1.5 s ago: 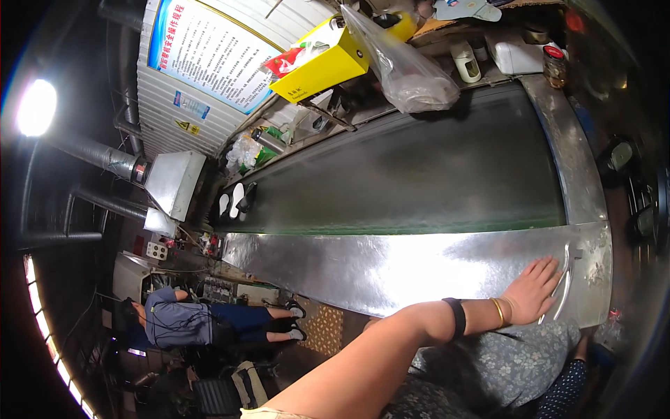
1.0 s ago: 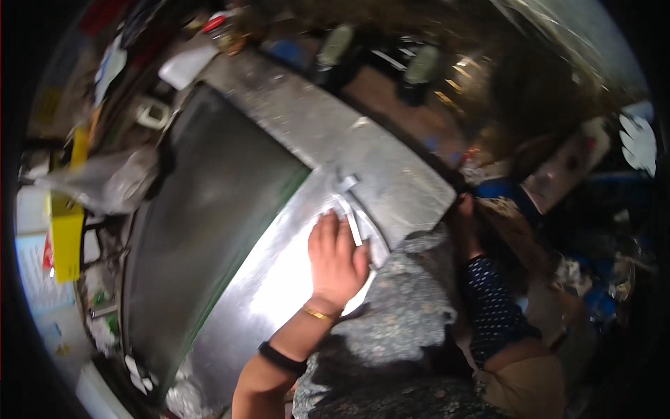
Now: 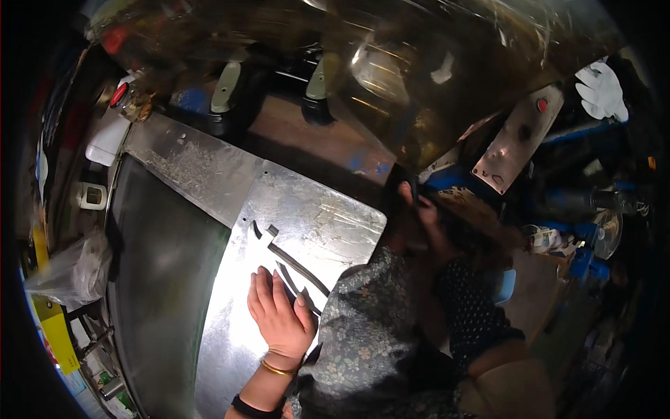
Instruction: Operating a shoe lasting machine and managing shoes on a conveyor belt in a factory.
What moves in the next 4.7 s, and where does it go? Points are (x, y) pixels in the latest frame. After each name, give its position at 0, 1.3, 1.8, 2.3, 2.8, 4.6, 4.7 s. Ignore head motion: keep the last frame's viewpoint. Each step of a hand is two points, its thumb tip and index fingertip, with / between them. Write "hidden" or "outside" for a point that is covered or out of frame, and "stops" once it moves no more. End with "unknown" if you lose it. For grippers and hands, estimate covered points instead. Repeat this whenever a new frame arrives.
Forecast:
left hand: (300, 297)/(276, 275) (300, 294)/(276, 273) (294, 279)/(271, 258) (290, 280)/(269, 259) stops

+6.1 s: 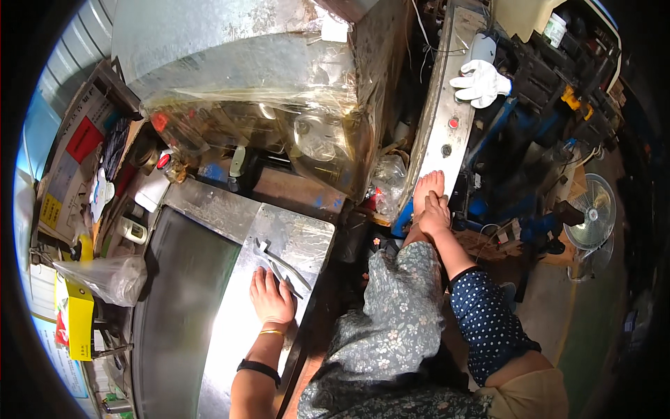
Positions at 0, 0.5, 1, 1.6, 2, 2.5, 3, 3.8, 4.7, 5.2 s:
right hand: (426, 212)/(428, 197) (422, 217)/(423, 214) (430, 225)/(429, 216) (446, 304)/(449, 303) (522, 272)/(540, 259) (510, 276)/(536, 260) (511, 272)/(539, 254) stops

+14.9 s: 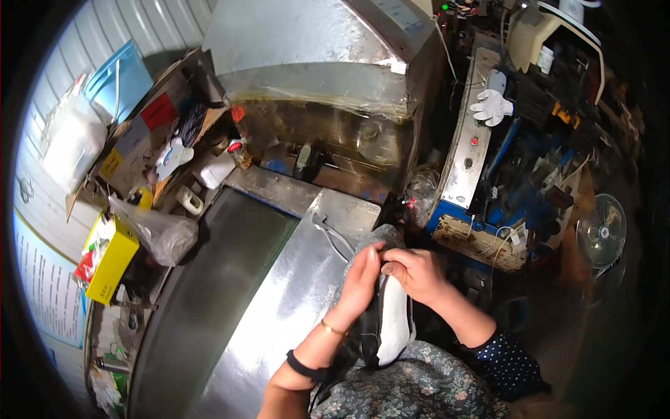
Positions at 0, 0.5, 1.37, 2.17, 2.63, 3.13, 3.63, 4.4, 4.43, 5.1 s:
black shoe on a last with white insole: (388, 314) (392, 301) (399, 308) (370, 285) (385, 310) (386, 309) (379, 307) (421, 309) (413, 295) (323, 167)
left hand: (378, 260)/(386, 253) (369, 277)/(356, 250) (366, 273)/(362, 252) (335, 306)/(324, 291) (343, 254)/(355, 248) (359, 266)/(358, 252) (382, 297)/(363, 249) (334, 252)/(323, 239) (334, 254)/(322, 240) (332, 261)/(320, 247)
right hand: (381, 272)/(381, 257) (404, 285)/(392, 287) (393, 305)/(388, 292) (358, 322)/(371, 291) (384, 278)/(376, 278) (367, 257)/(357, 252) (375, 269)/(365, 248) (479, 307)/(456, 304) (473, 295)/(449, 292) (321, 215)/(315, 217)

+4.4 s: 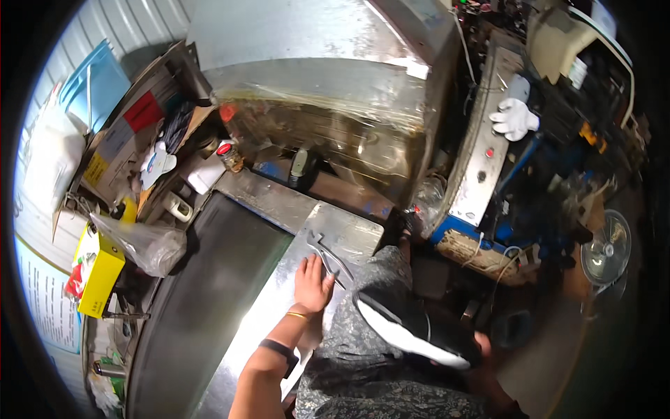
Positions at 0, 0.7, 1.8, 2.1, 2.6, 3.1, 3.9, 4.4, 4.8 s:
black shoe on a last with white insole: (417, 329) (328, 177) stops
right hand: (479, 332)/(454, 326) (320, 251)/(314, 251) unknown

